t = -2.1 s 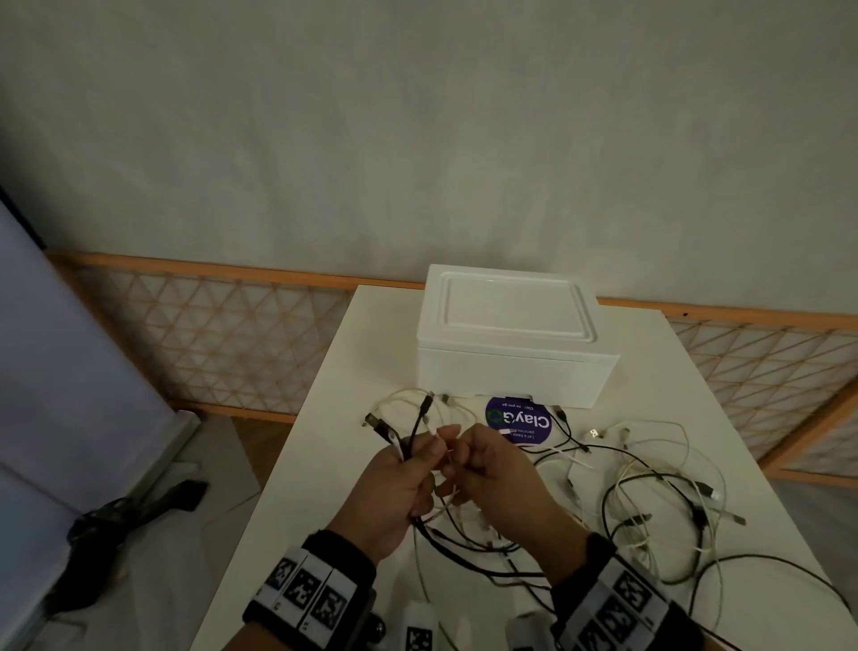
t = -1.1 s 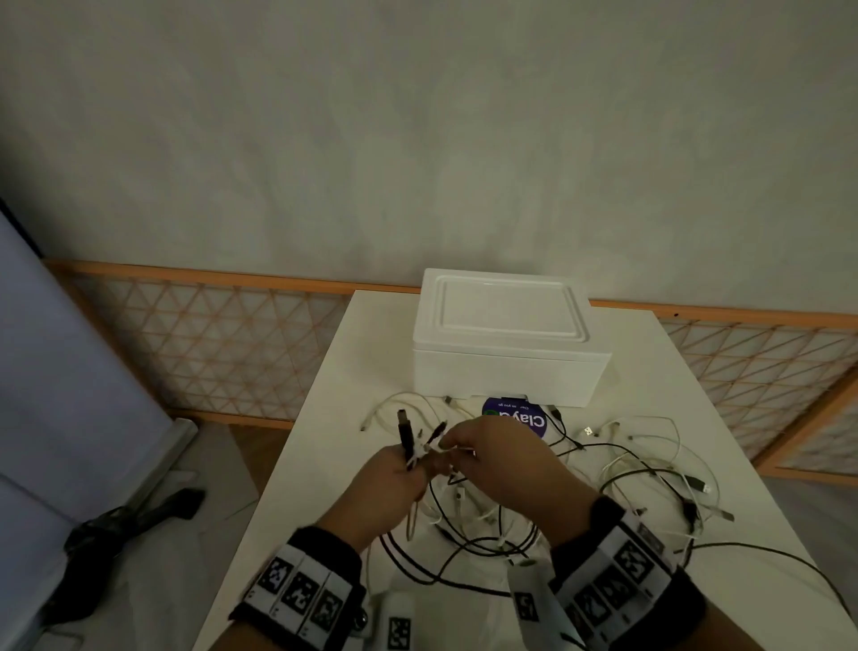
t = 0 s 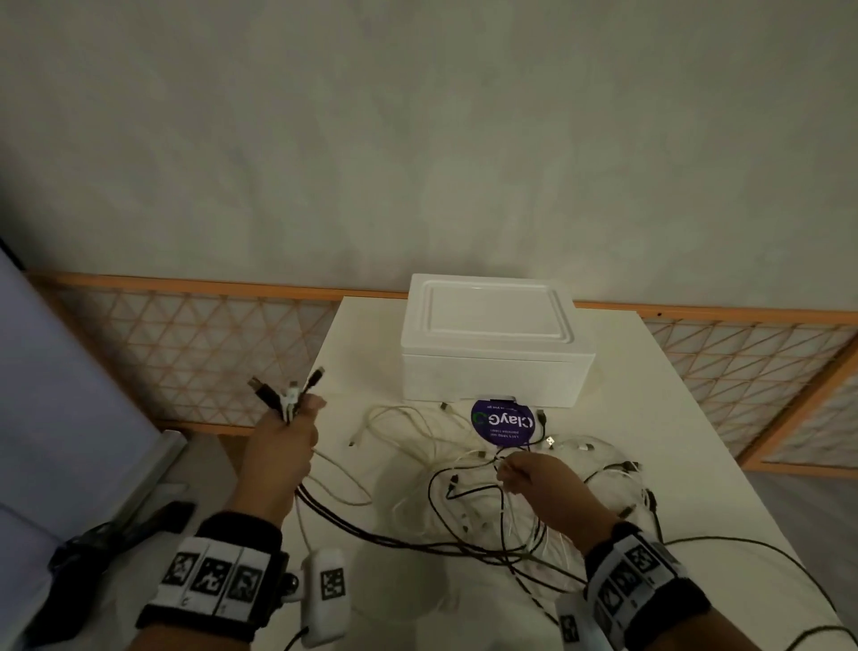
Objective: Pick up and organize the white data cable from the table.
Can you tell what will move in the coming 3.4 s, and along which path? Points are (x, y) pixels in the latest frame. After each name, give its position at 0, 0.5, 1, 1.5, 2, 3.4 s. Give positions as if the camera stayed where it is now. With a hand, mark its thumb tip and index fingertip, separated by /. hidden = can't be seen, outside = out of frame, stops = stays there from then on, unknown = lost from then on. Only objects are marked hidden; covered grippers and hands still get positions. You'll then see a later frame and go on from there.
bundle of black and white cables: (369, 537) (412, 540) (402, 508) (398, 494) (405, 487) (413, 486)
white data cable: (499, 490) (428, 435) (431, 396) (572, 406) (406, 441) hidden
left hand: (310, 396)/(318, 405) (407, 420)/(412, 426) (396, 382)/(406, 397) (339, 396)/(345, 400) (373, 396)/(388, 421) (198, 461)/(199, 499)
right hand: (509, 475)/(508, 491) (462, 448)/(452, 449) (429, 440)/(430, 401) (651, 419)/(651, 420) (419, 463)/(419, 462) (617, 477)/(650, 488)

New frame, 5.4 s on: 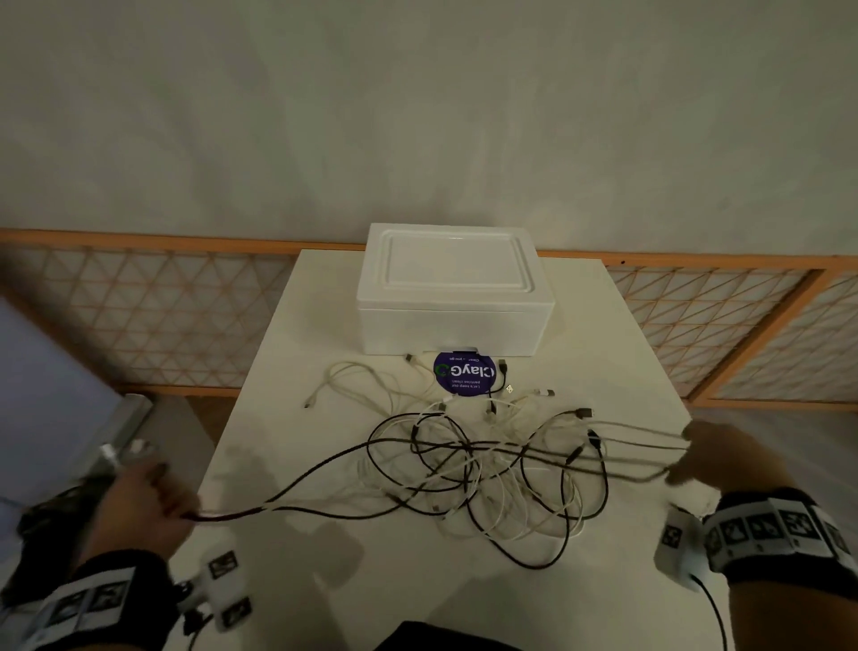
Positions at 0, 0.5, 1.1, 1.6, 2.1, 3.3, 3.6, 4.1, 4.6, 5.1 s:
bundle of black and white cables: (402, 463) (370, 536) (406, 504) (360, 460) (425, 477) (433, 486) (420, 484) (434, 472) (400, 446) (432, 463)
white data cable: hidden (457, 403) (411, 417) (397, 423) (405, 408) (461, 308) (489, 337) (440, 411) (423, 426) hidden
left hand: (167, 454)/(146, 484) (327, 427)/(316, 459) (376, 412)/(399, 419) (268, 414)/(276, 420) (454, 406)/(441, 403) (459, 397)/(451, 414) (386, 389)/(402, 397) (411, 377)/(405, 399) (350, 368)/(358, 393) (398, 370)/(403, 410)
right hand: (669, 482)/(684, 448) (465, 400)/(457, 392) (421, 404)/(427, 411) (508, 416)/(505, 419) (409, 371)/(409, 368) (462, 336)/(451, 341) (551, 333)/(542, 342) (425, 462)/(424, 432) (450, 432)/(469, 439) (420, 485)/(420, 418)

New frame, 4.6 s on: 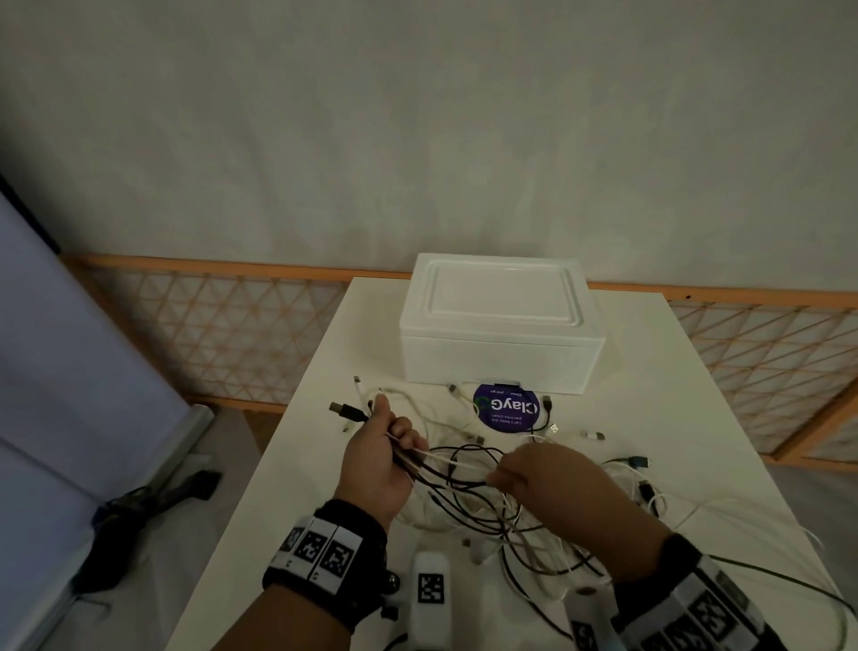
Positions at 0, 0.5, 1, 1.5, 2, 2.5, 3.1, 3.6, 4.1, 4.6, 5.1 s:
bundle of black and white cables: (429, 481) (459, 502) (451, 505) (452, 539) (454, 583) (420, 594) (462, 500) (462, 458) (466, 474) (430, 518) (453, 459)
white data cable: hidden hidden hidden hidden hidden (471, 522) (459, 394) (470, 404) (469, 381) (550, 335) (439, 392)
left hand: (384, 395)/(389, 422) (430, 401)/(431, 444) (388, 406)/(400, 447) (386, 445)/(396, 484) (329, 501)/(331, 538) (370, 495)/(355, 516) (467, 402)/(476, 415) (437, 355)/(443, 372) (463, 380)/(466, 389) (384, 420)/(384, 450) (407, 353)/(434, 371)
right hand: (480, 470)/(502, 480) (445, 525)/(450, 453) (436, 532)/(443, 504) (450, 580)/(458, 530) (580, 571)/(614, 613) (476, 532)/(474, 531) (457, 380)/(460, 379) (492, 432)/(488, 429) (470, 385)/(468, 385) (600, 252)/(593, 246) (445, 403)/(447, 410)

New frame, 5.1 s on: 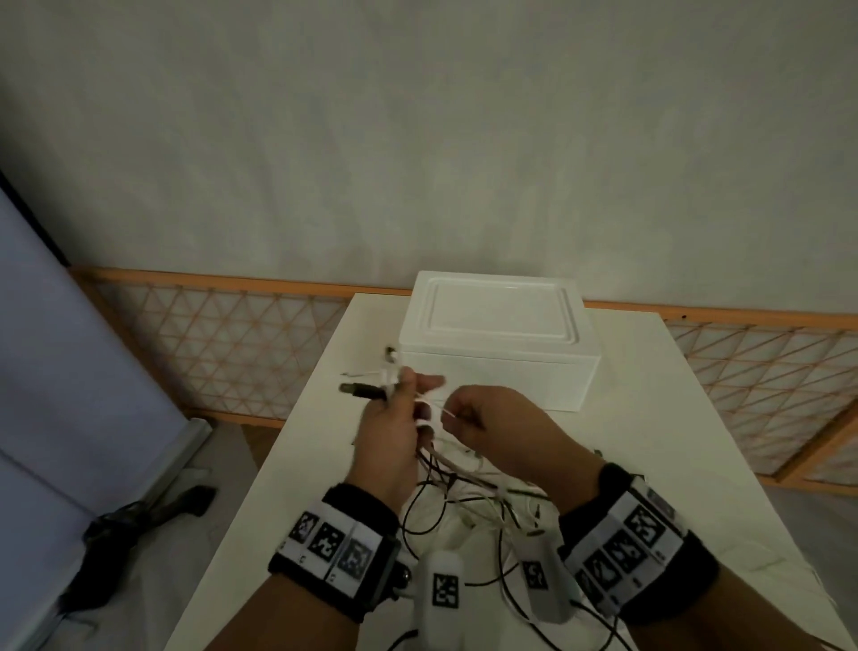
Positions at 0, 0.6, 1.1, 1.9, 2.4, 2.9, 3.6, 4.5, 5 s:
bundle of black and white cables: (449, 472) (407, 502) (433, 530) (415, 516) (417, 472) (450, 538) (440, 507) (446, 517) (434, 512)
white data cable: (436, 407) (427, 417) (446, 398) (447, 384) (475, 328) (501, 361) (554, 463) hidden hidden
left hand: (405, 367)/(431, 386) (388, 397)/(392, 406) (450, 434)/(446, 453) (437, 443)/(447, 439) (405, 381)/(413, 366) (482, 462)/(484, 453) (456, 414)/(460, 407) (429, 414)/(422, 451) (301, 415)/(297, 461)
right hand: (442, 417)/(444, 424) (458, 418)/(460, 423) (457, 377)/(446, 376) (454, 354)/(455, 347) (442, 471)/(445, 477) (505, 348)/(488, 351) (443, 449)/(441, 450) (443, 545)/(449, 534) (557, 554)/(573, 551)

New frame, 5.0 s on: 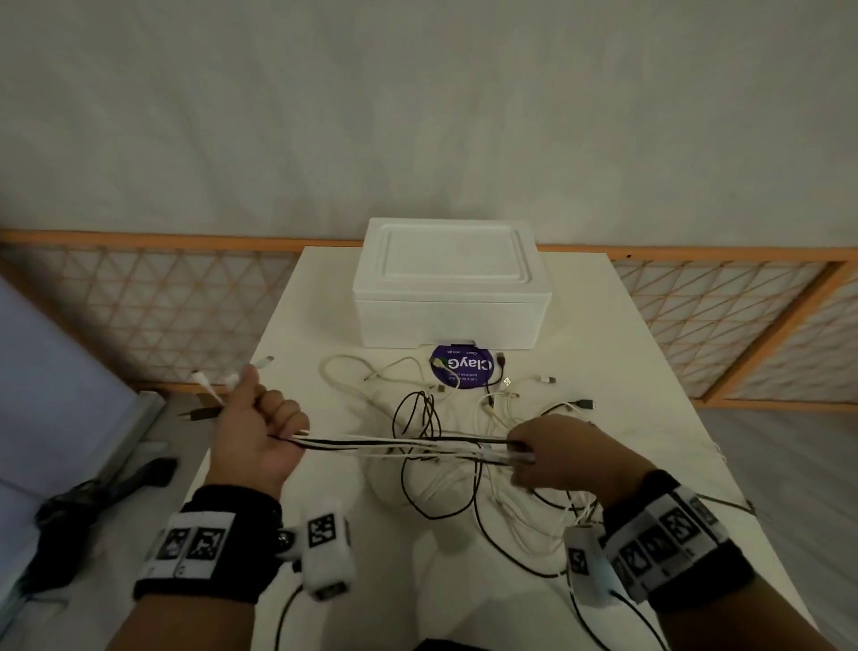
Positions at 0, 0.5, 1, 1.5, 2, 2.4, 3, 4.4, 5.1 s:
bundle of black and white cables: (395, 446) (351, 445) (371, 434) (399, 411) (412, 482) (394, 497) (375, 485) (361, 444) (319, 439)
thin black cable: (422, 423) (422, 423) (422, 423) (422, 423) (422, 423) (422, 423) (387, 382) (353, 393) (356, 369)
left hand: (251, 365)/(252, 409) (228, 350)/(219, 390) (312, 321)/(317, 374) (183, 342)/(199, 379) (284, 379)/(280, 417) (336, 398)/(324, 425) (340, 403)/(343, 419) (289, 341)/(307, 369) (195, 362)/(215, 377)
right hand: (512, 472)/(526, 467) (473, 460)/(476, 471) (381, 430)/(371, 384) (548, 415)/(568, 425) (552, 494)/(575, 482) (436, 451)/(442, 430) (414, 408)/(420, 400) (388, 398)/(381, 389) (494, 361)/(488, 359)

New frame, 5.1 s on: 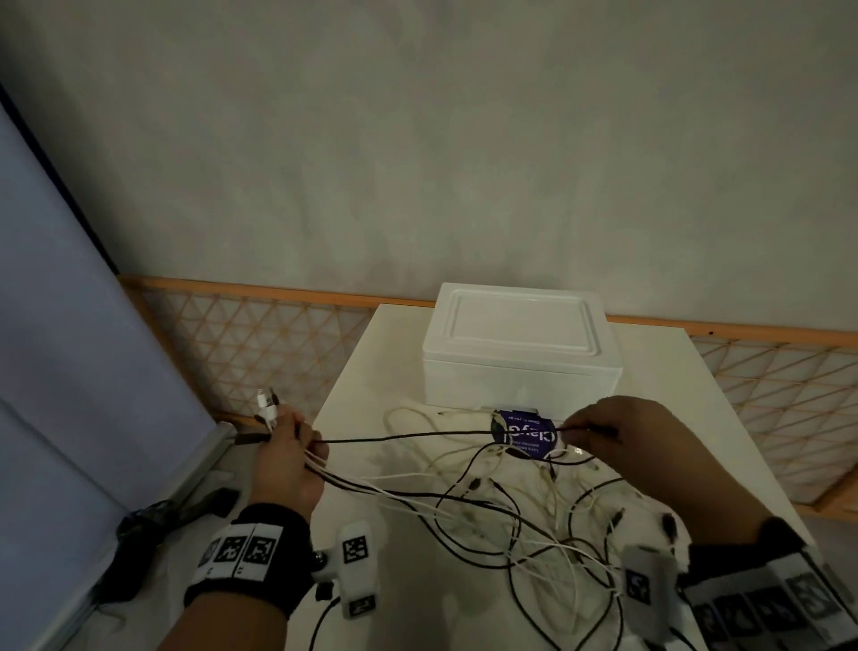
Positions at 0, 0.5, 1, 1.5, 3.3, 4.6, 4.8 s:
bundle of black and white cables: (382, 493) (463, 528) (438, 492) (408, 478) (405, 479) (495, 520) (456, 550)
thin black cable: (436, 434) (470, 380) (456, 342) (421, 365) (541, 472) hidden hidden
left hand: (285, 406)/(300, 421) (495, 450)/(485, 455) (429, 395)/(442, 396) (383, 376)/(394, 382) (312, 367)/(310, 384) (324, 444)/(320, 478) (407, 464)/(386, 483)
right hand: (562, 436)/(555, 434) (450, 389)/(443, 371) (475, 412)/(476, 384) (432, 438)/(447, 421) (704, 459)/(713, 421) (770, 614)/(754, 548) (582, 521)/(584, 461)

